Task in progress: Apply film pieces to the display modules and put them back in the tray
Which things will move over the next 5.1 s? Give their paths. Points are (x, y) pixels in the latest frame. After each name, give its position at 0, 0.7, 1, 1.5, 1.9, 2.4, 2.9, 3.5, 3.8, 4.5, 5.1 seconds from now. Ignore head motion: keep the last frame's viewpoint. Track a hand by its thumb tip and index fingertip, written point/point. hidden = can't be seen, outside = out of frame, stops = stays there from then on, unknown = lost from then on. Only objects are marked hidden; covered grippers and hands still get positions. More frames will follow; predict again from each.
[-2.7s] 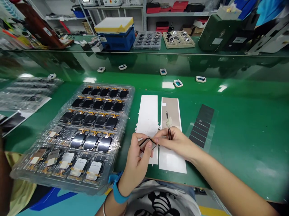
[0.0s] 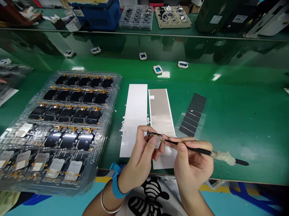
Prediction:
black tweezers with wrapped grip: (205, 152) (203, 150) (235, 148) (236, 135) (230, 133) (234, 133) (280, 160) (249, 152) (244, 161) (228, 153) (229, 157)
small display module: (155, 140) (154, 141) (158, 143) (174, 143) (185, 143) (186, 143) (170, 143) (165, 135) (165, 134) (166, 131) (167, 131)
clear sheet of black film strips: (193, 116) (193, 116) (193, 116) (184, 120) (183, 119) (183, 119) (183, 112) stops
left hand: (153, 136)/(156, 136) (154, 135)/(154, 137) (164, 138)/(160, 140) (192, 163)/(193, 161) (187, 152)/(195, 148) (193, 152)/(197, 150) (181, 143)/(184, 141) (171, 136)/(178, 127) (169, 135)/(175, 116) (168, 135)/(171, 112) (167, 134)/(172, 113)
right hand: (180, 142)/(186, 146) (178, 142)/(184, 146) (203, 136)/(207, 139) (209, 131)/(212, 132) (206, 130)/(208, 131) (210, 128)/(213, 130) (227, 146)/(243, 149) (202, 140)/(215, 143) (195, 142)/(209, 146) (189, 138)/(198, 142) (188, 140)/(202, 142)

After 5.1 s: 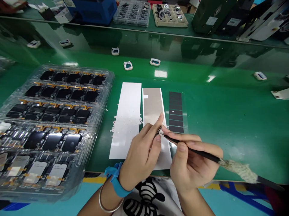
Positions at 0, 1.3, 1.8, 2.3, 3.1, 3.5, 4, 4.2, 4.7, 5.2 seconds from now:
black tweezers with wrapped grip: (217, 160) hidden hidden (175, 169) (147, 150) (156, 114) (157, 123) (159, 128) (195, 126) (186, 139)
small display module: (158, 132) (3, 138) (9, 138) (14, 138) stops
small display module: (34, 140) (34, 140) (30, 138) (118, 145) (132, 133) (129, 135) (129, 134) (129, 135) (140, 139) (156, 162)
left hand: (158, 135)/(164, 113) outside/(9, 131) (39, 133)/(33, 137) (119, 145)/(124, 145) (139, 129)/(142, 131) (131, 130)/(131, 132) (131, 131)/(132, 131) (132, 131)/(133, 132) (142, 140)/(145, 139) (145, 165)/(159, 157)

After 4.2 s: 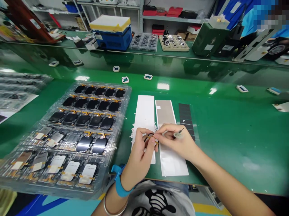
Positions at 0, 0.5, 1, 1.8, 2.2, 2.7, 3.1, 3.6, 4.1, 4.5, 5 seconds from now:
black tweezers with wrapped grip: (177, 134) (208, 133) (199, 146) (212, 156) (212, 156) (213, 156) (213, 156) (232, 150) (234, 146) stops
small display module: (150, 140) (159, 144) (172, 168) (165, 145) (166, 146) (166, 146) (166, 146) (172, 151) (192, 154) (191, 154) (189, 153)
left hand: (153, 137)/(152, 137) (161, 145)/(163, 145) (162, 171)/(174, 163) (163, 140)/(165, 139) (164, 141)/(167, 141) (164, 141)/(167, 141) (164, 142)/(166, 143) (179, 150)/(174, 150) (195, 155)/(195, 155) (194, 156)/(194, 154) (194, 155)/(192, 155)
right hand: (152, 137)/(154, 139) (192, 130)/(182, 138) (181, 143)/(181, 146) (192, 148)/(198, 151) (192, 148)/(197, 151) (192, 147)/(198, 150) (191, 148)/(197, 151) (205, 144)/(215, 146) (209, 142)/(215, 143) (209, 143)/(213, 143) (210, 141)/(216, 143)

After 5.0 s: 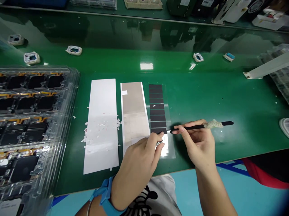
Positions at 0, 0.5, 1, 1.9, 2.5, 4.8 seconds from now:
black tweezers with wrapped grip: (202, 126) (236, 150) (180, 164) (173, 161) (172, 163) (124, 164)
small display module: (159, 143) (144, 141) (129, 138) (128, 136) (129, 136) outside
small display module: outside outside outside outside outside (97, 143)
left hand: (162, 145)/(161, 145) (148, 144)/(155, 134) (131, 142)/(136, 118) (126, 142)/(131, 116) (127, 141)/(131, 116) (103, 141)/(106, 140)
right hand: (179, 126)/(186, 126) (190, 139)/(204, 142) (144, 148)/(154, 155) (140, 145)/(148, 152) (140, 147)/(147, 154) (112, 140)/(106, 140)

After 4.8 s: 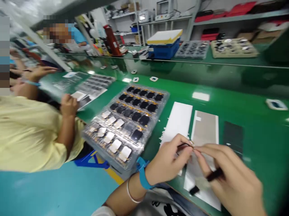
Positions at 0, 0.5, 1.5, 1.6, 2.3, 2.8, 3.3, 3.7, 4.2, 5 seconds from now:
black tweezers with wrapped grip: (209, 179) (194, 174) (218, 147) (218, 147) (233, 146) (243, 182) outside (274, 205) stops
small display module: (184, 148) (184, 147) (185, 147) (185, 148) (187, 149) (193, 153) (199, 158) (204, 158) stops
left hand: (193, 149)/(193, 150) (189, 148)/(190, 150) (183, 146)/(179, 148) (183, 146)/(180, 147) (186, 149)/(185, 151) (190, 191)/(199, 196) (195, 156)/(193, 157) (196, 154)/(198, 155) (195, 154)/(197, 155) (195, 157)/(196, 155)
right hand: (197, 153)/(195, 150) (197, 152)/(190, 146) (189, 146)/(187, 153) (188, 146)/(186, 153) (216, 147)/(204, 153) (211, 166)/(208, 166) (249, 183)/(257, 187) (234, 178)/(244, 184) (234, 178)/(243, 184) (232, 177)/(241, 184)

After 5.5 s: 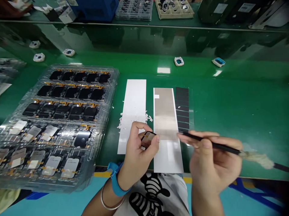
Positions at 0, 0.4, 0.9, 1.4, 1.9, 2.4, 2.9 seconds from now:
black tweezers with wrapped grip: (235, 152) (235, 138) (234, 138) (240, 138) (232, 137) outside (240, 170)
small display module: (149, 139) (189, 148) (187, 146) (183, 146) (182, 145) (179, 141) (170, 136)
left hand: (157, 134)/(150, 135) (189, 150)/(192, 149) (189, 148)/(191, 146) (186, 146)/(187, 146) (185, 146)/(186, 146) (185, 143)/(192, 133) (172, 140)/(181, 120)
right hand: (204, 137)/(213, 140) (207, 132)/(212, 134) (206, 133)/(209, 134) (212, 132)/(219, 135) (206, 132)/(210, 133) (229, 153)/(249, 157) (196, 149)/(211, 153)

